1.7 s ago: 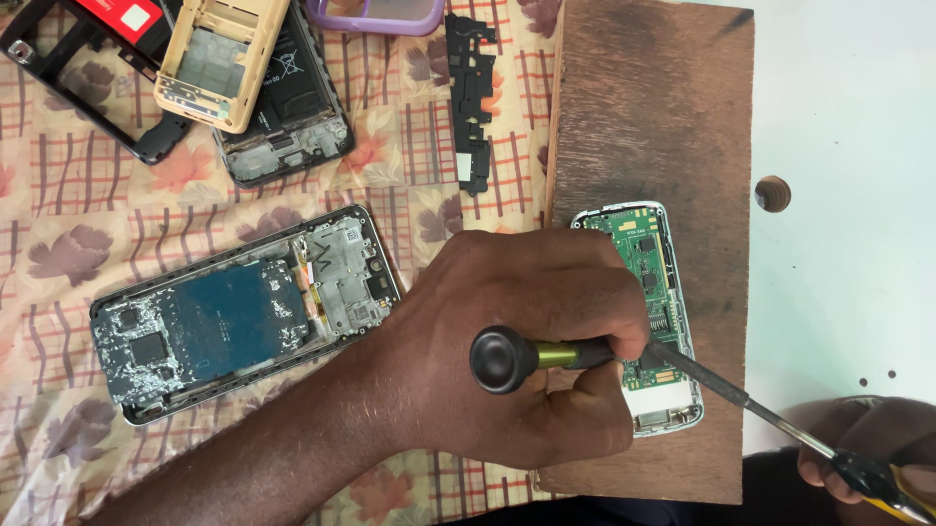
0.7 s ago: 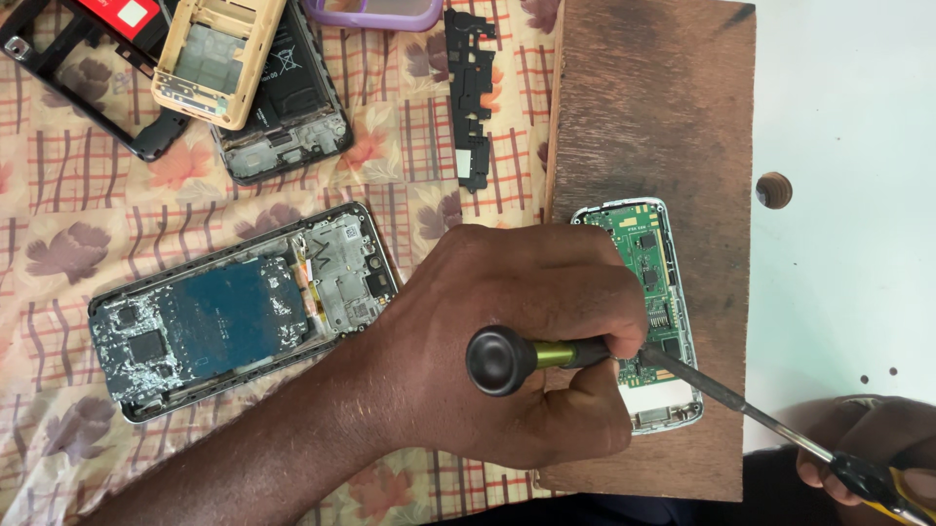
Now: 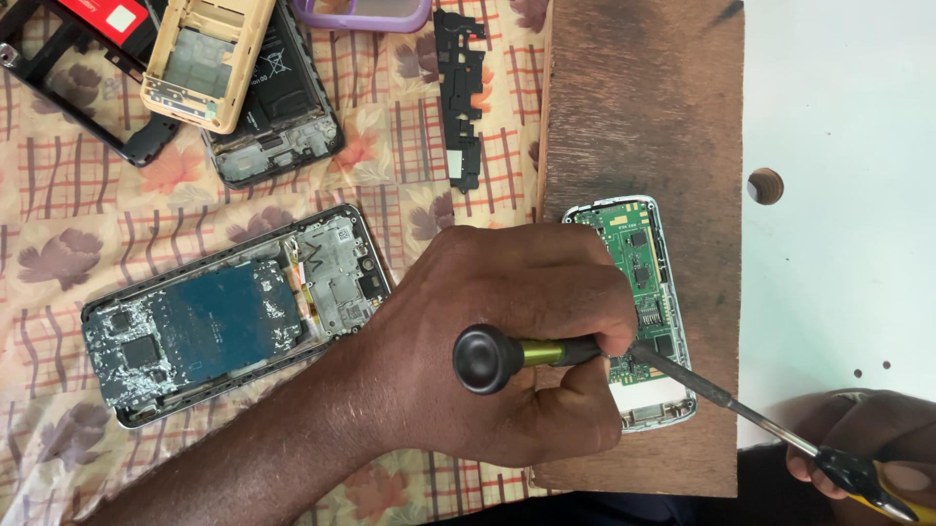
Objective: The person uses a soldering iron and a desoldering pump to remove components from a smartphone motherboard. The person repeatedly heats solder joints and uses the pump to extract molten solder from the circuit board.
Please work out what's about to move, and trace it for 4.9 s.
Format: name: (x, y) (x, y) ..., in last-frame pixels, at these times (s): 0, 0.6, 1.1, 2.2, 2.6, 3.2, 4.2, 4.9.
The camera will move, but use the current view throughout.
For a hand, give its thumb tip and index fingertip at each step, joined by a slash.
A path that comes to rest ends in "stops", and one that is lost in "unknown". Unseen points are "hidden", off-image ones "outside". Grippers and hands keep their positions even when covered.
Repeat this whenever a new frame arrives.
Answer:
yellow-handled soldering iron: (812, 451) (813, 457) (771, 466) (805, 455) (792, 450) (784, 453) (799, 439) (794, 437)
green and black screwdriver-like tool: (538, 354) (544, 350) (397, 417) (526, 360) (523, 356) (529, 356) stops
left hand: (590, 365)/(588, 347) (586, 362)/(591, 346) (500, 391)/(500, 375) (574, 372)/(602, 349) (576, 369)/(603, 346) (579, 375)/(589, 352) (585, 387)/(587, 363) (574, 375)/(583, 361)
right hand: (846, 471)/(826, 470) (873, 481)/(841, 473) (850, 496)/(816, 459) (879, 472)/(820, 463) (889, 492)/(858, 467) (838, 457)/(814, 460) (908, 498)/(862, 459) (910, 495)/(864, 450)

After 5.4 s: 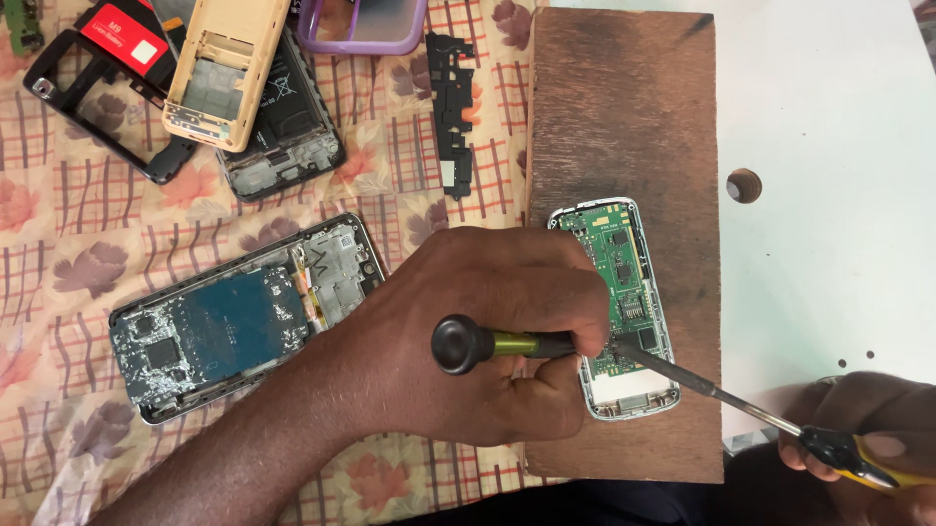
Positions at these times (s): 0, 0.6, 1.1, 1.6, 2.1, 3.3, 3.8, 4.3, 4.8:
yellow-handled soldering iron: (796, 431) (792, 433) (800, 425) (799, 425) (798, 426) (810, 432) (813, 440) (811, 440) (818, 443)
right hand: (909, 480)/(870, 444) (871, 457)/(857, 447) (879, 470)/(858, 436) (894, 473)/(856, 434) (899, 472)/(843, 431) (894, 475)/(873, 439) (892, 439)/(854, 471) (886, 438)/(843, 458) (881, 443)/(845, 463)

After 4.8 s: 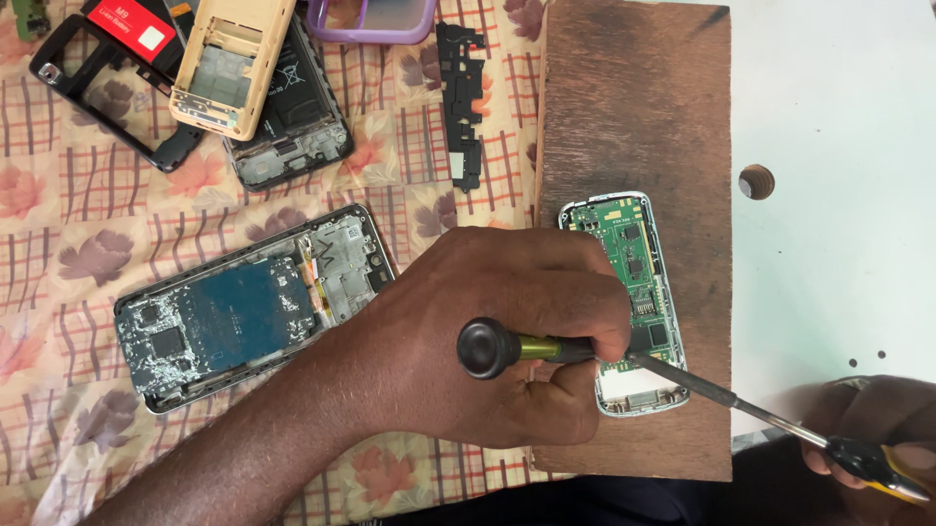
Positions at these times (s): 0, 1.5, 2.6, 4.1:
right hand: (888, 444)/(850, 463) (905, 440)/(866, 471) (907, 455)/(859, 483) (908, 453)/(868, 467)

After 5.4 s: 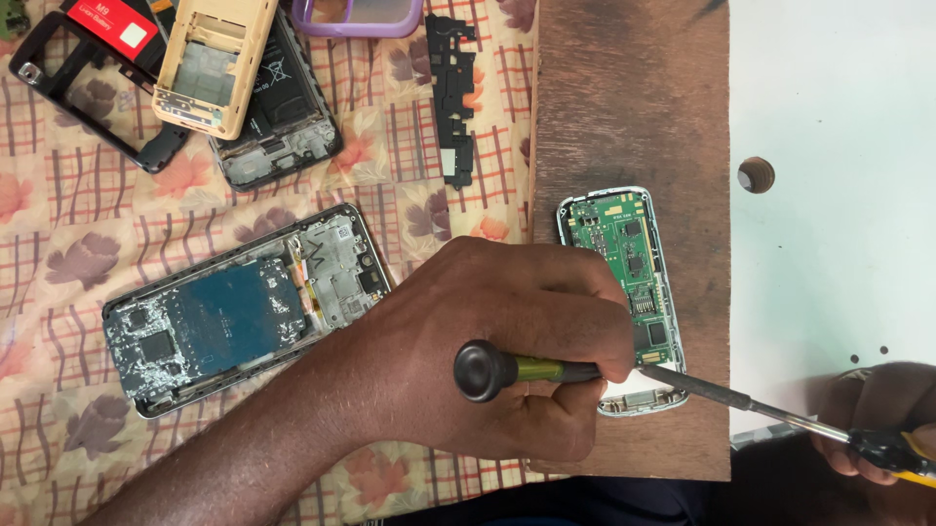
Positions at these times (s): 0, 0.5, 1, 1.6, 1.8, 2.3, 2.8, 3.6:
right hand: (900, 448)/(888, 473) (892, 475)/(881, 473) (907, 454)/(884, 472) (918, 453)/(892, 469) (921, 445)/(896, 461) (915, 441)/(894, 457) (915, 445)/(893, 466) (880, 452)/(873, 450)

